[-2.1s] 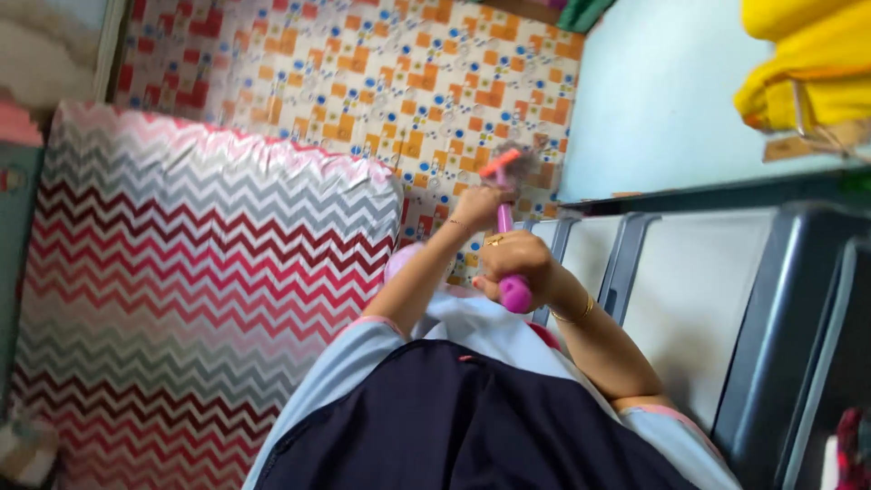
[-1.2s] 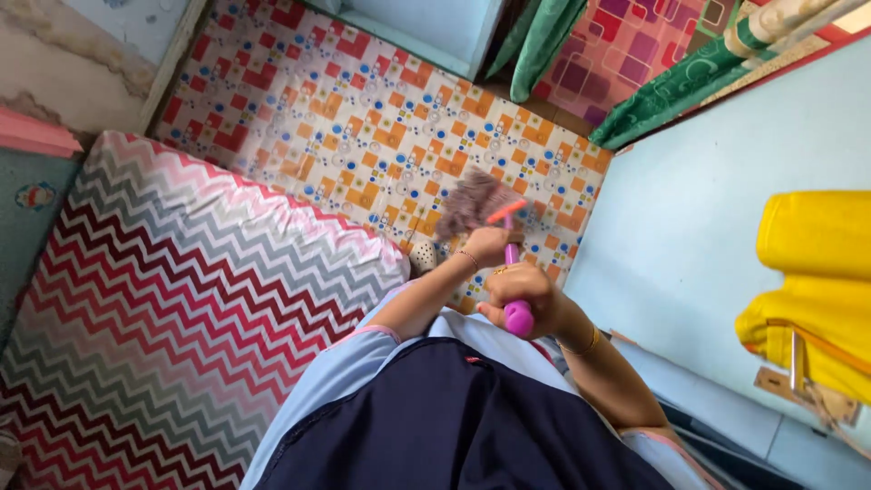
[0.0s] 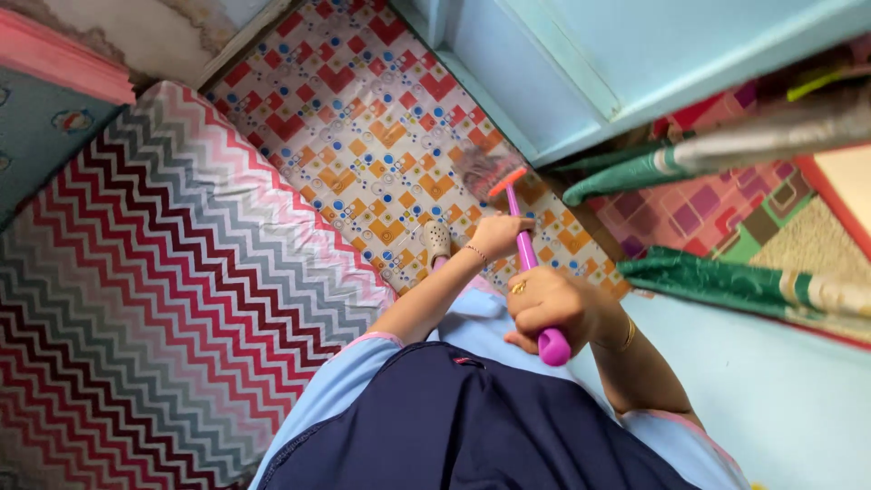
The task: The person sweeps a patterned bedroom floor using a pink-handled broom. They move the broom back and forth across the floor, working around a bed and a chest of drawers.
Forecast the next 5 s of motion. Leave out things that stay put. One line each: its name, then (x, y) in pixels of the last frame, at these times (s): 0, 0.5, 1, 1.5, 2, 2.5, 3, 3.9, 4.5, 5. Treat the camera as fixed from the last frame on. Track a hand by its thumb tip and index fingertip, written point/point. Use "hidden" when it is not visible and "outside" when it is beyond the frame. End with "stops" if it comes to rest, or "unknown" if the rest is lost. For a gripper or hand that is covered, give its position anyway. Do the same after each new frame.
pink-handled mop-like broom: (523, 242) (402, 154) (256, 61) outside outside outside outside outside outside outside
left hand: (526, 236)/(528, 233) (410, 172)/(408, 163) (286, 83)/(281, 89) (242, 32)/(235, 31) outside (233, 6)/outside outside outside (324, 23)/(331, 25) (293, 35)/(309, 21)
right hand: (506, 334)/(540, 335) (459, 215)/(483, 203) (289, 64)/(329, 60) outside outside outside outside outside outside outside

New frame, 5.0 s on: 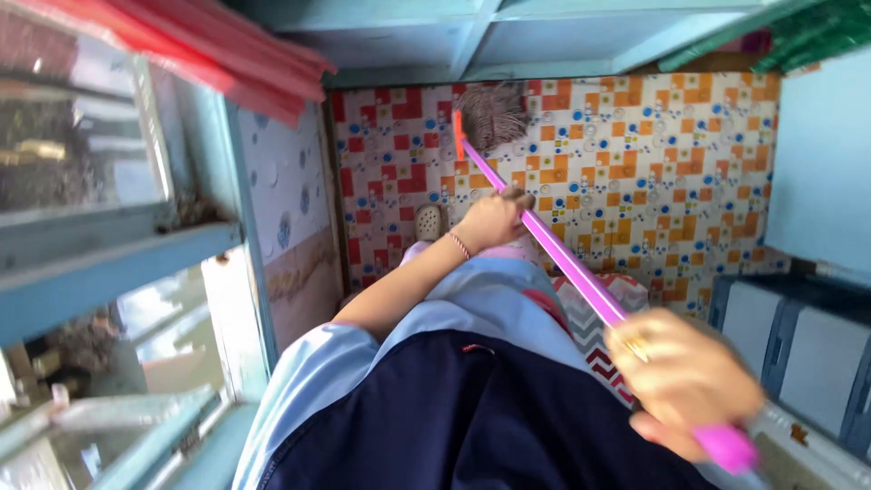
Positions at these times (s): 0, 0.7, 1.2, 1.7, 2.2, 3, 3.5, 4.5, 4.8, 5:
pink-handled mop-like broom: (533, 225) (442, 342) (387, 364) (360, 313) (354, 331) (370, 163) (404, 141) (423, 172) (484, 175) (498, 203)
left hand: (527, 227)/(523, 205) (450, 290)/(448, 292) (394, 303)/(399, 307) (388, 243)/(389, 245) (374, 275)/(379, 277) (397, 135)/(396, 135) (414, 137)/(411, 128) (432, 171)/(436, 162) (498, 174)/(504, 169) (493, 202)/(503, 196)
right hand: (627, 414)/(649, 405) (610, 455)/(621, 439) (408, 487)/(436, 457) outside/(391, 459) (326, 444)/(365, 415) (412, 231)/(450, 218) (458, 171)/(472, 196) (423, 253)/(432, 278) (406, 247)/(420, 259) (479, 422)/(506, 427)

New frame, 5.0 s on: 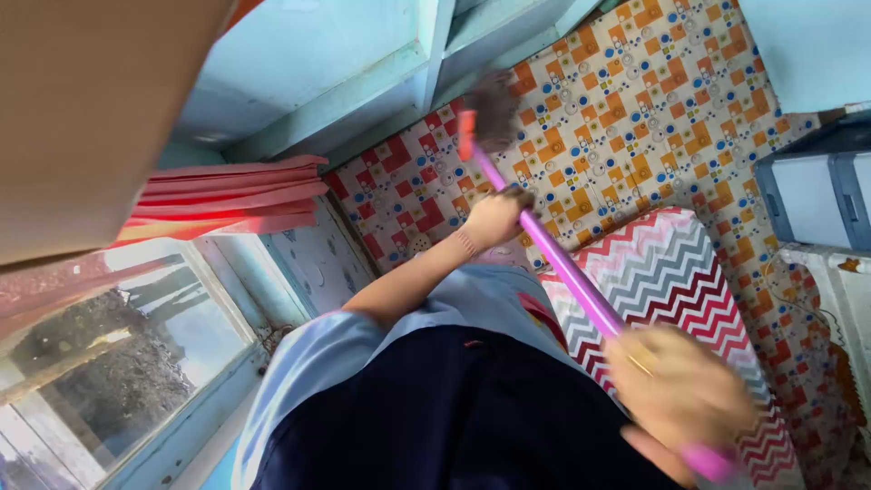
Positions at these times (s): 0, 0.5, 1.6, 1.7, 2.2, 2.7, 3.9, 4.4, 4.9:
pink-handled mop-like broom: (533, 229) (461, 202) (532, 167) (507, 168) (641, 108) (646, 140) outside (861, 59) outside
left hand: (520, 219)/(526, 210) (442, 204)/(442, 197) (488, 182)/(488, 179) (472, 177)/(471, 178) (629, 111)/(618, 118) (583, 168)/(587, 168) outside (755, 92)/(756, 90) outside
right hand: (624, 433)/(651, 430) (573, 257)/(607, 259) (789, 164)/(816, 158) (685, 173)/(718, 156) (698, 195)/(741, 187) outside outside outside unknown

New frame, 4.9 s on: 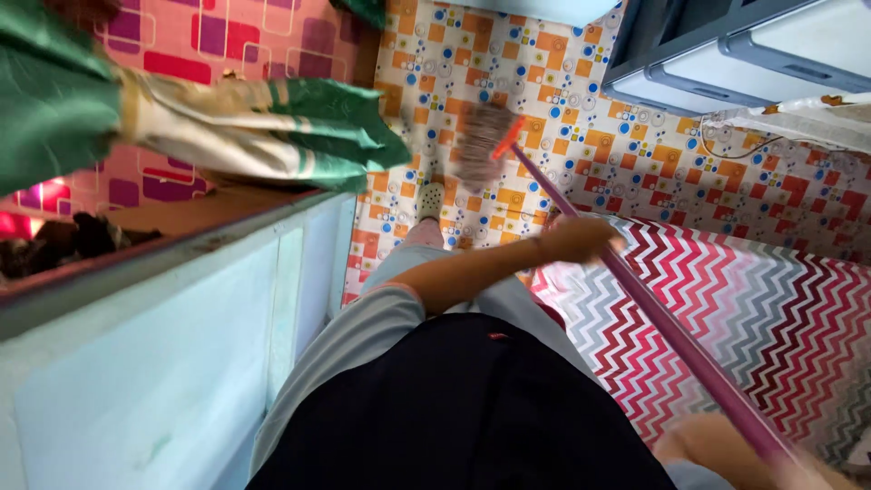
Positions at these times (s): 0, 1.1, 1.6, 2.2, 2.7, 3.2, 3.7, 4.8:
pink-handled mop-like broom: (610, 259) (530, 193) (562, 164) (608, 51) (645, 77) (580, 92) (551, 183) (617, 330)
left hand: (601, 255)/(608, 253) (518, 207)/(519, 204) (535, 180)/(533, 173) (556, 92)/(560, 84) (609, 100)/(605, 93) (543, 134)/(539, 128) (522, 188)/(510, 185) (581, 311)/(577, 302)

